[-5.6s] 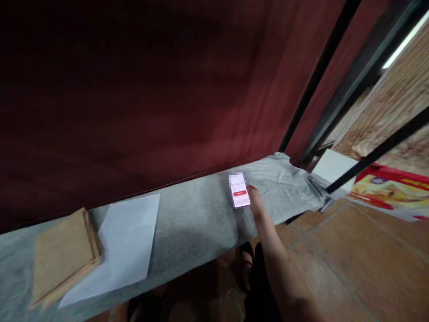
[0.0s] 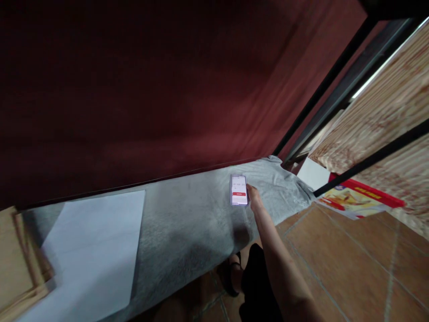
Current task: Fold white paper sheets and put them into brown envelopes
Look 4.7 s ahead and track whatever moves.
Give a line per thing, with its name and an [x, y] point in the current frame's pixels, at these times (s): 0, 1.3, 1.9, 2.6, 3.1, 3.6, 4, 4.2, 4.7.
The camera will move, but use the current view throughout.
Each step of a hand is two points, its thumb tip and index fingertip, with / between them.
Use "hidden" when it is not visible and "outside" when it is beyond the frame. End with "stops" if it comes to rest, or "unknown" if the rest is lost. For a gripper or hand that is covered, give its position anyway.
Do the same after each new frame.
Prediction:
white paper sheet: [94, 255] [94, 255] [98, 262] [105, 255] [162, 221] [173, 218] [180, 221] stops
right hand: [247, 183]/[245, 185] [168, 227]/[158, 224] outside/[109, 294] [143, 271]/[135, 271] [204, 229]/[194, 224] [208, 232]/[195, 224] [222, 228]/[203, 222] [223, 229]/[204, 223] [217, 233]/[204, 221]

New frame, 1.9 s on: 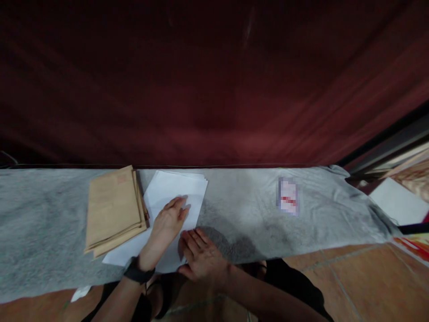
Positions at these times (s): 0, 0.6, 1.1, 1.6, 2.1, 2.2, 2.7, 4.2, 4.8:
white paper sheet: [173, 217] [180, 214] [218, 202] [226, 202] [230, 206] [232, 207] [231, 208] [227, 172] [226, 213]
left hand: [185, 208]/[186, 199] [184, 201]/[183, 196] [225, 238]/[234, 218] [229, 237]/[245, 227] [214, 212]/[215, 196] [209, 210]/[212, 196] [199, 205]/[205, 195] [207, 214]/[206, 205] [250, 256]/[252, 253]
right hand: [176, 273]/[178, 243] [202, 236]/[197, 234] [251, 221]/[243, 213] [254, 225]/[242, 213] [267, 225]/[249, 214] [269, 227]/[250, 215] [261, 228]/[250, 214] [255, 206]/[249, 202] [245, 214]/[243, 205]

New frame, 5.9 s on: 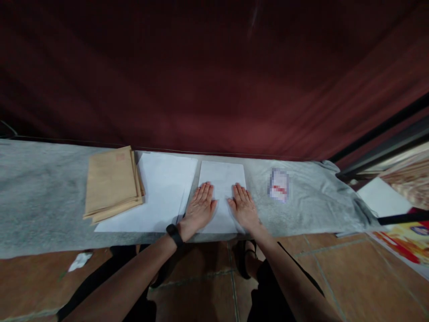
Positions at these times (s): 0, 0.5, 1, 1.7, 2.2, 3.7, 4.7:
left hand: [214, 202]/[212, 188] [219, 186]/[220, 174] [212, 177]/[208, 167] [214, 213]/[213, 196] [212, 234]/[220, 217] unknown
right hand: [229, 201]/[233, 187] [233, 180]/[233, 171] [226, 174]/[231, 167] [227, 213]/[230, 197] [239, 229]/[238, 209] [246, 207]/[243, 211] [241, 188]/[244, 191]

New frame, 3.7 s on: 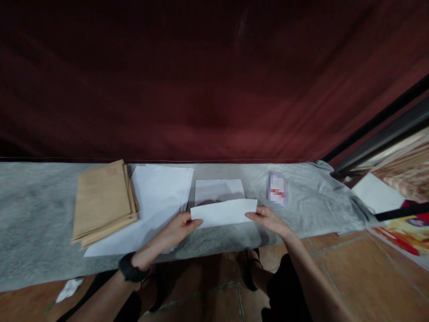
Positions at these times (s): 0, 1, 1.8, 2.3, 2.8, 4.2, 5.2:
white paper sheet: [221, 204] [220, 197] stops
right hand: [246, 215]/[244, 219] [240, 194]/[243, 197] [235, 192]/[237, 184] [218, 201]/[217, 189] [224, 195]/[223, 184] [232, 197]/[237, 186] [223, 198]/[226, 186]

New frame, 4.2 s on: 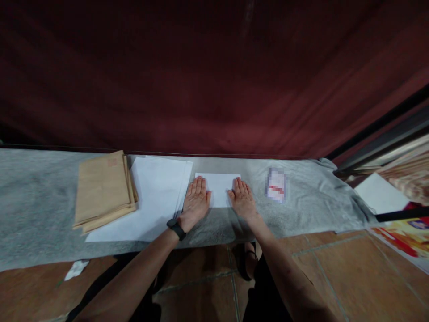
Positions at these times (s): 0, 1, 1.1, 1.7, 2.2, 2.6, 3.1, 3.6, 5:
white paper sheet: [218, 190] [218, 189] [218, 190] [217, 189] [218, 189] [218, 189] [219, 189] [223, 180] [212, 198]
left hand: [208, 193]/[204, 180] [214, 185]/[209, 174] [214, 186]/[207, 174] [221, 210]/[223, 198] [219, 209]/[220, 195] [216, 208]/[212, 191] [217, 206]/[210, 190] [191, 171]/[192, 165] [213, 226]/[223, 216]
right hand: [230, 192]/[236, 181] [221, 193]/[224, 180] [223, 192]/[228, 180] [226, 197]/[227, 185] [227, 197]/[228, 186] [235, 194]/[240, 184] [241, 191]/[240, 191] [226, 207]/[219, 204] [236, 189]/[234, 189]

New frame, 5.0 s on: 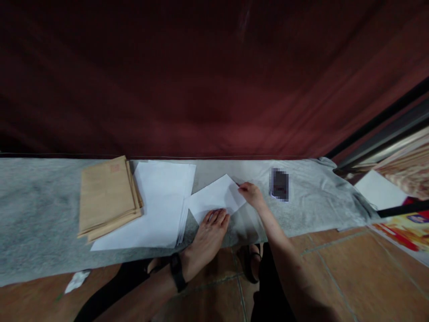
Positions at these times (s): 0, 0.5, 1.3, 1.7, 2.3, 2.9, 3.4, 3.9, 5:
white paper sheet: [217, 200] [221, 203] [219, 203] [219, 202] [219, 203] [221, 203] [230, 205] [222, 193] [220, 198]
left hand: [220, 228]/[230, 218] [228, 211]/[223, 196] [216, 205]/[211, 190] [217, 206]/[215, 191] [219, 211]/[212, 194] [221, 215]/[215, 198] [213, 194]/[211, 191] [206, 199]/[206, 198] [213, 203]/[210, 188]
right hand: [241, 190]/[238, 190] [246, 205]/[246, 208] [226, 201]/[229, 187] [228, 201]/[230, 188] [233, 203]/[238, 189] [243, 197]/[243, 198] [249, 185]/[249, 189] [222, 206]/[221, 190] [242, 216]/[229, 205]

